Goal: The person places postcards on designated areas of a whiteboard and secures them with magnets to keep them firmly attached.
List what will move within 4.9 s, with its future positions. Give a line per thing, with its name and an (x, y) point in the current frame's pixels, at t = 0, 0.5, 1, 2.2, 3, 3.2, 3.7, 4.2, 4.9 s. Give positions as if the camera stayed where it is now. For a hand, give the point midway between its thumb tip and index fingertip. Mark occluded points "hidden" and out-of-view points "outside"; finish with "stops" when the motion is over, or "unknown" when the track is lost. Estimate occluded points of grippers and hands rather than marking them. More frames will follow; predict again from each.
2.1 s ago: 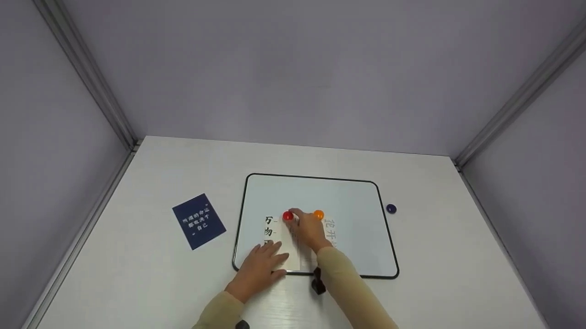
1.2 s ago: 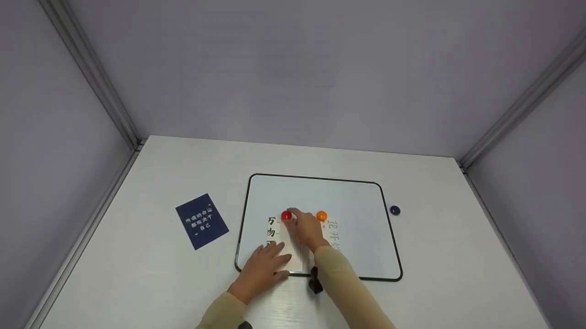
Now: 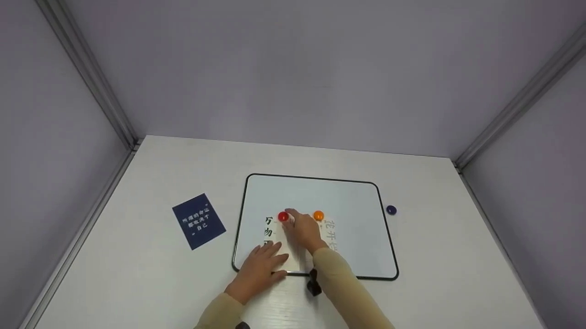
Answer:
right hand: (286, 214) (285, 216) (286, 218) (298, 229) (318, 235) (324, 237) (337, 240) (345, 247) (357, 255)

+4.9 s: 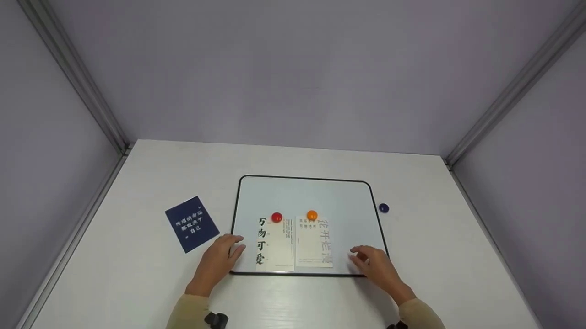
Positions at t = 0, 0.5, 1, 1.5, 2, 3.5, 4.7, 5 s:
left hand: (245, 241) (233, 240) (222, 239) (211, 236) (199, 234) (183, 233) stops
right hand: (351, 253) (360, 258) (365, 260) (364, 268) stops

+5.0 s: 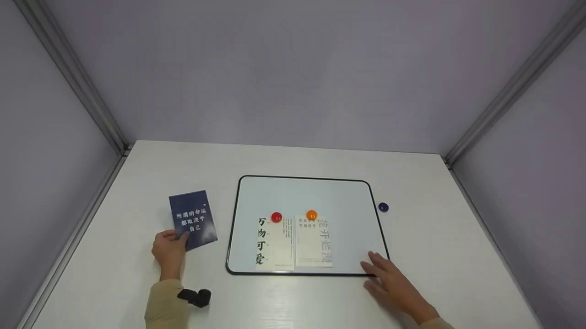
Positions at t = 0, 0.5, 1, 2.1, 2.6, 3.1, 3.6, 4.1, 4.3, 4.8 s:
navy blue postcard with white text: (193, 220) (195, 221) (196, 222) (211, 220) (220, 221) (236, 223) (247, 227) (254, 227) (258, 226) (265, 227)
left hand: (183, 231) (185, 230) (187, 230) (202, 228) (211, 229) (226, 230) (238, 234) (245, 233) (247, 233) (256, 234)

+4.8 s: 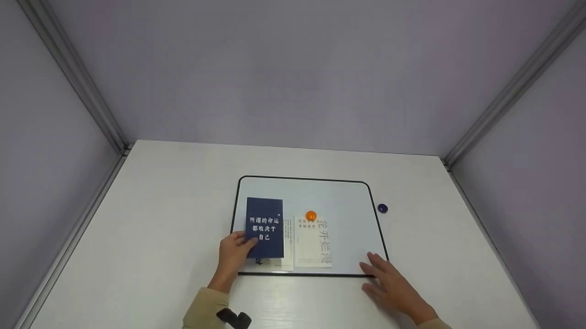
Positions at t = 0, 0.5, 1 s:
navy blue postcard with white text: (265, 228) (271, 229) (278, 229)
left hand: (255, 235) (262, 236) (269, 235)

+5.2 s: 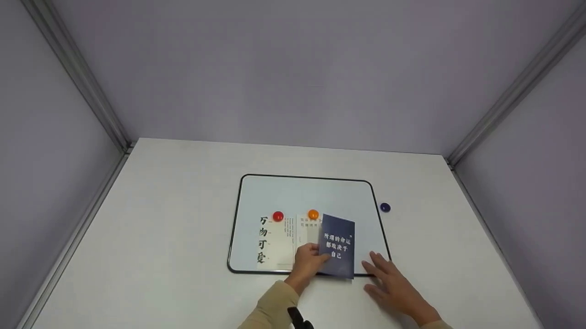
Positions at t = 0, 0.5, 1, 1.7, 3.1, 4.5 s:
navy blue postcard with white text: (336, 246) (338, 245) (341, 243) (342, 242) (351, 243) (351, 243)
left hand: (328, 250) (330, 251) (331, 248) (331, 247) (341, 243) (351, 261)
right hand: (362, 271) (362, 271) (362, 270) (362, 270) (370, 254) (377, 241)

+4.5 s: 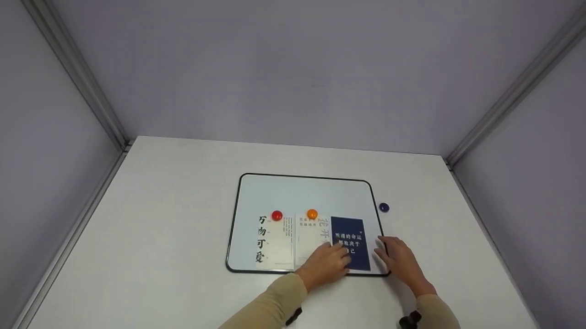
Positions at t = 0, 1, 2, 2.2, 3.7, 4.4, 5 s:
left hand: (350, 261) (350, 272) stops
right hand: (376, 241) (382, 225) (387, 214) (387, 211) (384, 208) stops

